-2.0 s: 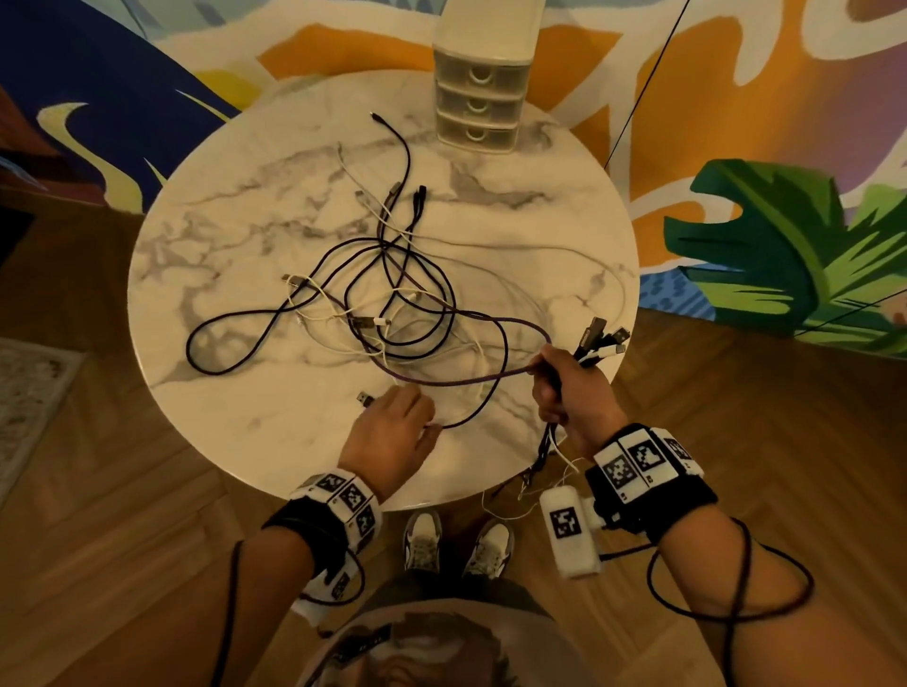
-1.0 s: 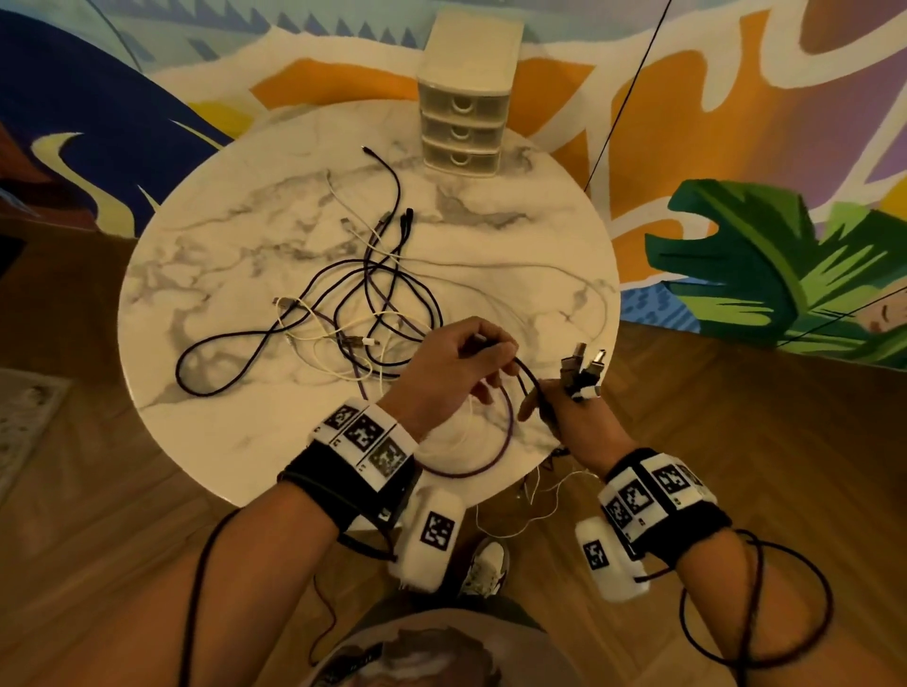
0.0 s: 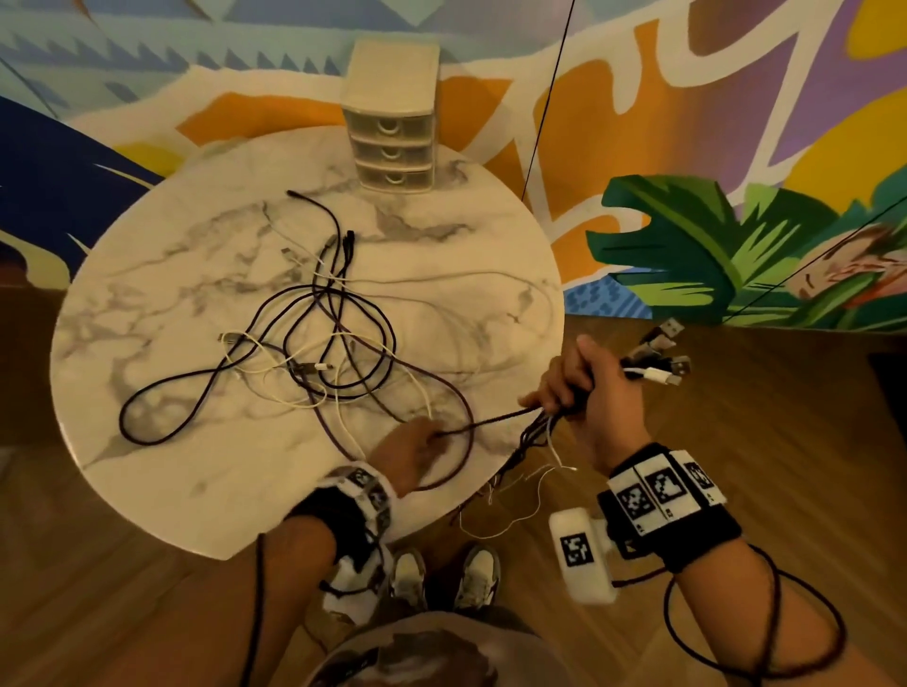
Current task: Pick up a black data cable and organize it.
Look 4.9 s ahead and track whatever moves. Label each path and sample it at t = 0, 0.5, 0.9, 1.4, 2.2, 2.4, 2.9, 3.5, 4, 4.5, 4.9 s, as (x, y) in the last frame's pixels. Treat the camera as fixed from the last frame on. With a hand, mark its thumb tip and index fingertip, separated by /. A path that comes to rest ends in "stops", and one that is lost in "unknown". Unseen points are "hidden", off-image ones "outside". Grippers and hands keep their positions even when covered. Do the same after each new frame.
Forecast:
bundle of data cables: (595, 388) (510, 381) (551, 365) (530, 377) (695, 444) (757, 461) (799, 428) (777, 385) (714, 333) (695, 396) (686, 400)
black data cable: (439, 432) (352, 333) (431, 374) (419, 377) (617, 432) (622, 439) hidden hidden hidden hidden hidden
left hand: (448, 438)/(446, 439) (449, 381)/(447, 387) (396, 381)/(392, 384) (363, 384)/(362, 383) (646, 440)/(648, 420) (603, 438)/(598, 452) (761, 457)/(782, 447) (844, 380)/(785, 385) (778, 306)/(814, 304) (708, 384)/(708, 397) (706, 410)/(678, 421)
right hand: (575, 337)/(581, 382) (472, 363)/(461, 420) (523, 341)/(492, 333) (513, 342)/(467, 369) (680, 398)/(634, 427) (738, 409)/(679, 435) (771, 378)/(700, 388) (635, 435)/(660, 471) (646, 474)/(651, 508) (644, 473)/(653, 500) (646, 419)/(656, 445)

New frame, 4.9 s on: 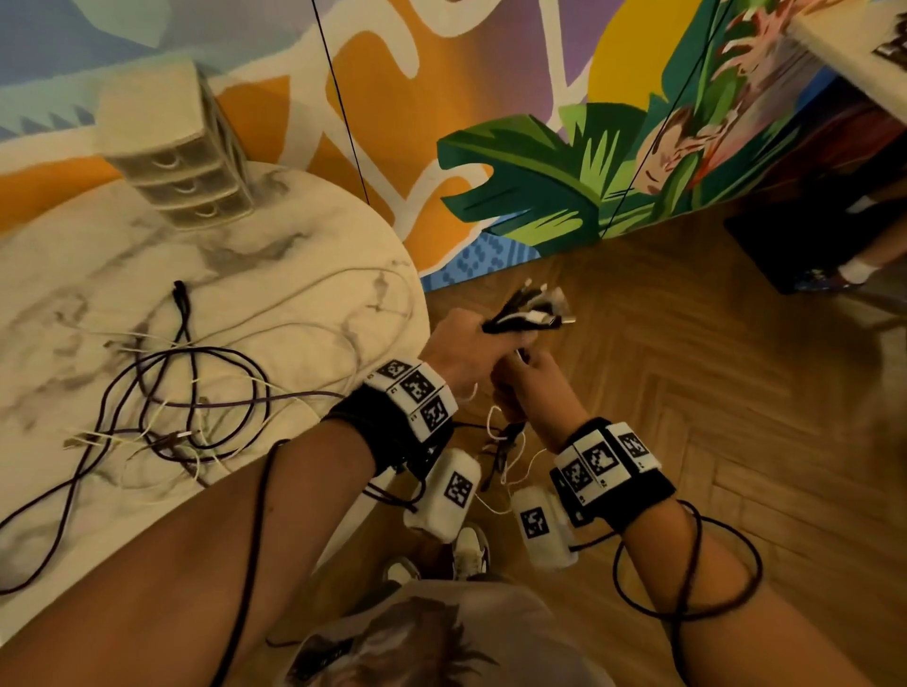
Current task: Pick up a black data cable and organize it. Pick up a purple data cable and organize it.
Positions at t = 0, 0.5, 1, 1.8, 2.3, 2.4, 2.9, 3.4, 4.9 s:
bundle of data cables: (513, 329) (512, 232) (511, 280) (451, 280) (491, 320) (495, 322) (470, 434) (472, 454) (383, 383)
purple data cable: (312, 394) (312, 394) (312, 394) (312, 394) (312, 394) (312, 394) (312, 394) (312, 394) (197, 426)
left hand: (531, 331)/(514, 350) (521, 215)/(511, 252) (522, 272)/(517, 290) (475, 274)/(459, 319) (503, 367)/(503, 329) (511, 377)/(512, 334) (507, 308)/(492, 321) (518, 358)/(513, 354) (130, 445)/(146, 436)
right hand: (490, 359)/(499, 380) (515, 404)/(533, 419) (486, 393)/(494, 351) (503, 379)/(496, 354) (447, 305)/(423, 348) (457, 301)/(428, 339) (444, 383)/(445, 375) (473, 386)/(460, 380) (351, 380)/(368, 412)

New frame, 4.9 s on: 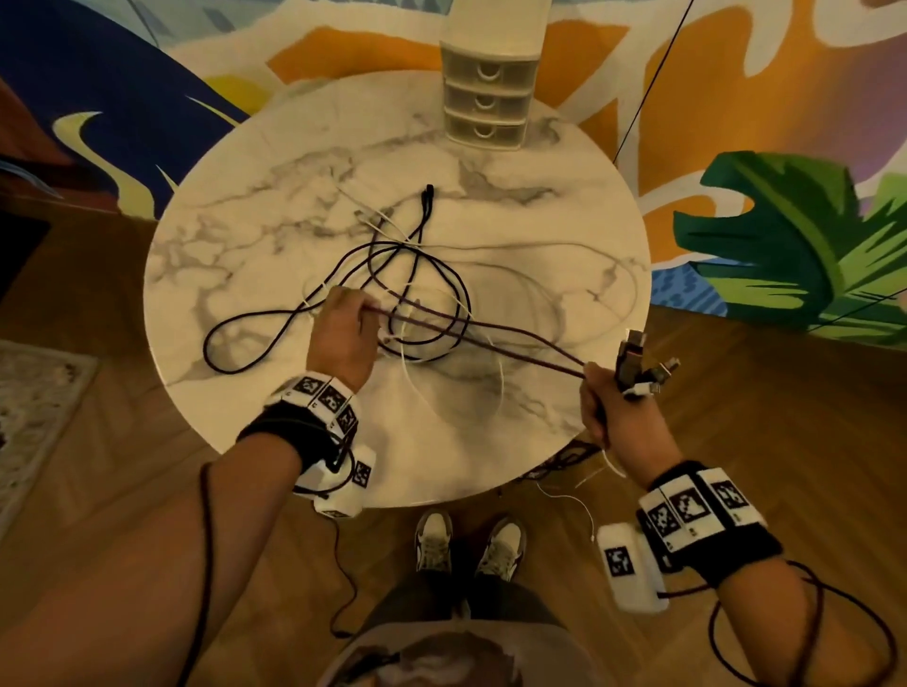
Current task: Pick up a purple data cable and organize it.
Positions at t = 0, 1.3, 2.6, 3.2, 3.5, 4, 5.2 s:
bundle of data cables: (624, 385) (587, 392) (697, 405) (772, 445) (807, 470) (755, 448) (868, 498)
purple data cable: (503, 347) (527, 382) (559, 346) (601, 418) (588, 374) (550, 394) (737, 478)
left hand: (367, 312)/(377, 310) (513, 364)/(512, 367) (581, 437)/(609, 403) (544, 470)/(532, 463) (503, 340)/(499, 351) (641, 445)/(634, 432) (707, 529)/(701, 452)
right hand: (587, 364)/(595, 404) (572, 411)/(555, 420) (652, 367)/(607, 377) (748, 384)/(747, 445) (798, 396)/(762, 433) (738, 396)/(679, 391) (854, 445)/(787, 480)

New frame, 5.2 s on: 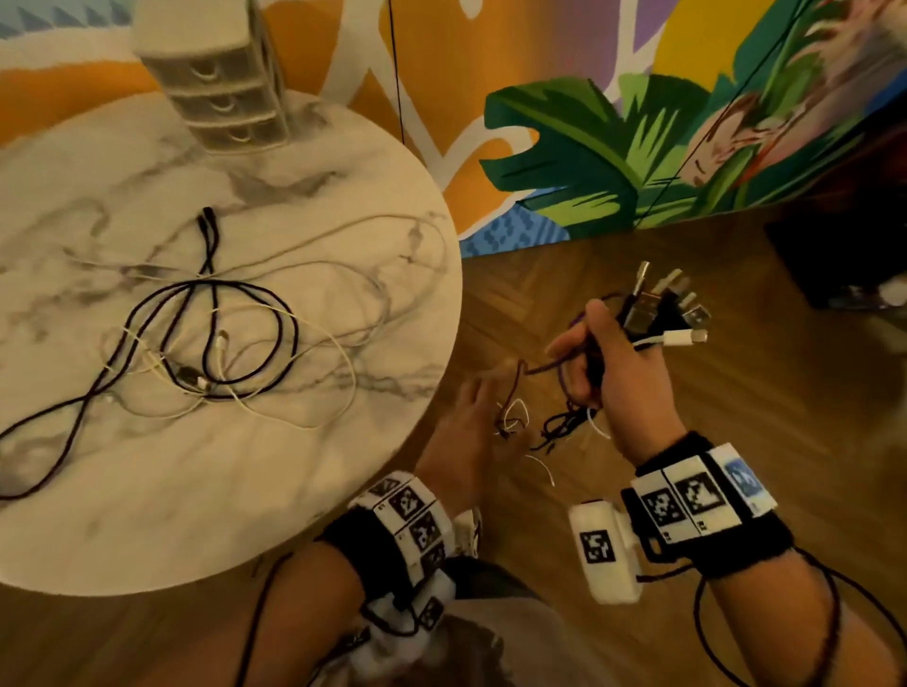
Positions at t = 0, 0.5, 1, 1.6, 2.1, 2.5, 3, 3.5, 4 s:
bundle of data cables: (616, 340) (690, 331) (618, 287) (622, 236) (591, 304) (589, 240) (556, 132) (567, 149) (582, 228)
left hand: (538, 426)/(515, 361) (501, 402)/(493, 364) (640, 296)/(634, 322) (671, 223)/(651, 250) (585, 310)/(557, 325) (615, 243)/(590, 268) (604, 70)/(578, 114) (617, 99)/(610, 126) (595, 236)/(595, 234)
right hand: (596, 301)/(558, 353) (675, 276)/(609, 315) (601, 294)/(560, 301) (544, 362)/(558, 397) (570, 346)/(573, 356) (536, 365)/(566, 368) (557, 404)/(563, 413) (567, 431)/(579, 425) (527, 287)/(536, 247)

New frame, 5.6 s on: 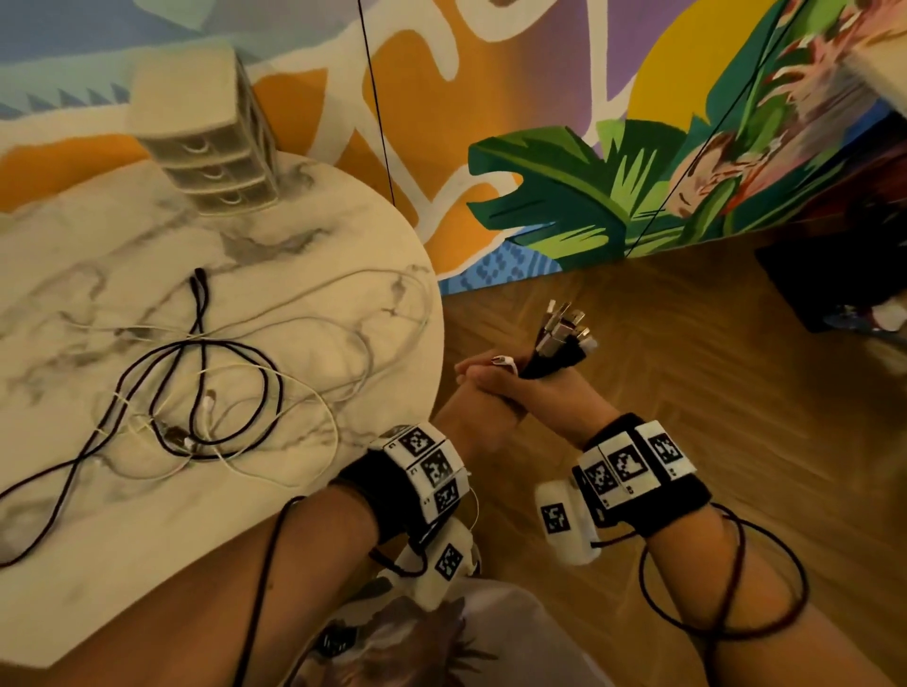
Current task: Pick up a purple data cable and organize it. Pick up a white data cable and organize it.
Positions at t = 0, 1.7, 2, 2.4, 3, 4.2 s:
bundle of data cables: (546, 357) (503, 383) (473, 397) (418, 425) (401, 396) (389, 378)
white data cable: (227, 432) (227, 432) (227, 432) (227, 432) (200, 415) (144, 421)
left hand: (517, 401)/(504, 369) (531, 370)/(516, 351) (344, 451)/(331, 433) (334, 499)/(335, 482) (201, 413)/(214, 409) (349, 366)/(351, 362)
right hand: (475, 368)/(460, 367) (457, 382)/(438, 388) (440, 394)/(407, 387) (382, 419)/(376, 458) (371, 381)/(355, 434) (341, 409)/(342, 439)

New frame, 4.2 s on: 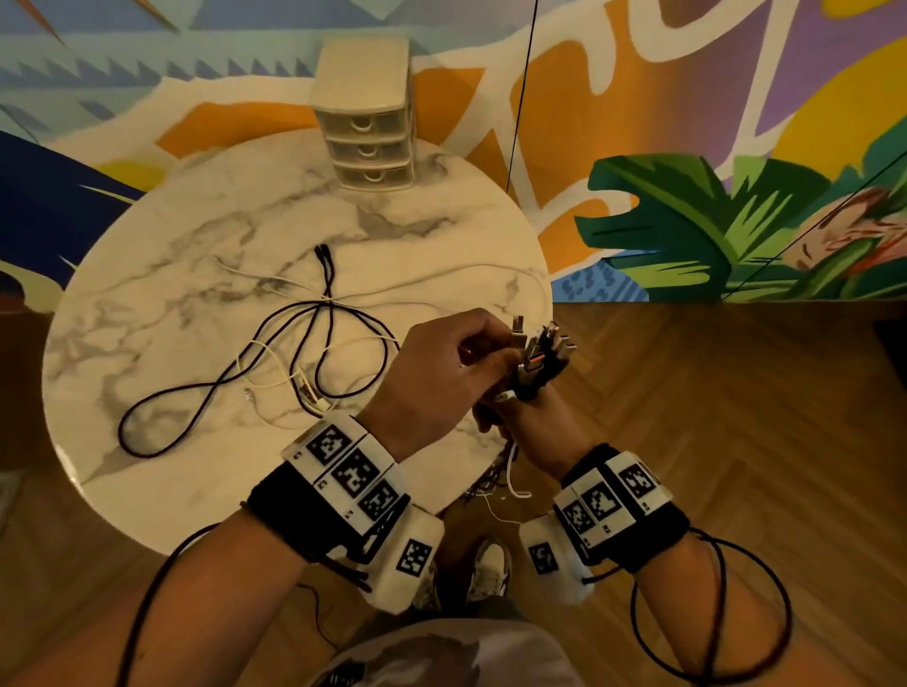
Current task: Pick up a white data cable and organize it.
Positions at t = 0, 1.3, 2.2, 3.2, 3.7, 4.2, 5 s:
bundle of data cables: (536, 371) (556, 370) (521, 375) (575, 347) (625, 358) (697, 428) (827, 456)
white data cable: (333, 361) (347, 384) (348, 366) (381, 281) (536, 353) (638, 433) (695, 481)
left hand: (515, 352)/(519, 349) (503, 380)/(491, 375) (473, 378)/(474, 366) (257, 227)/(288, 235) (449, 367)/(464, 394) (561, 502)/(565, 447) (681, 463)/(686, 421)
right hand: (480, 390)/(484, 418) (512, 347)/(481, 365) (480, 350)/(452, 368) (554, 310)/(511, 313) (611, 313)/(567, 333) (669, 385)/(627, 412) (810, 396)/(732, 419)

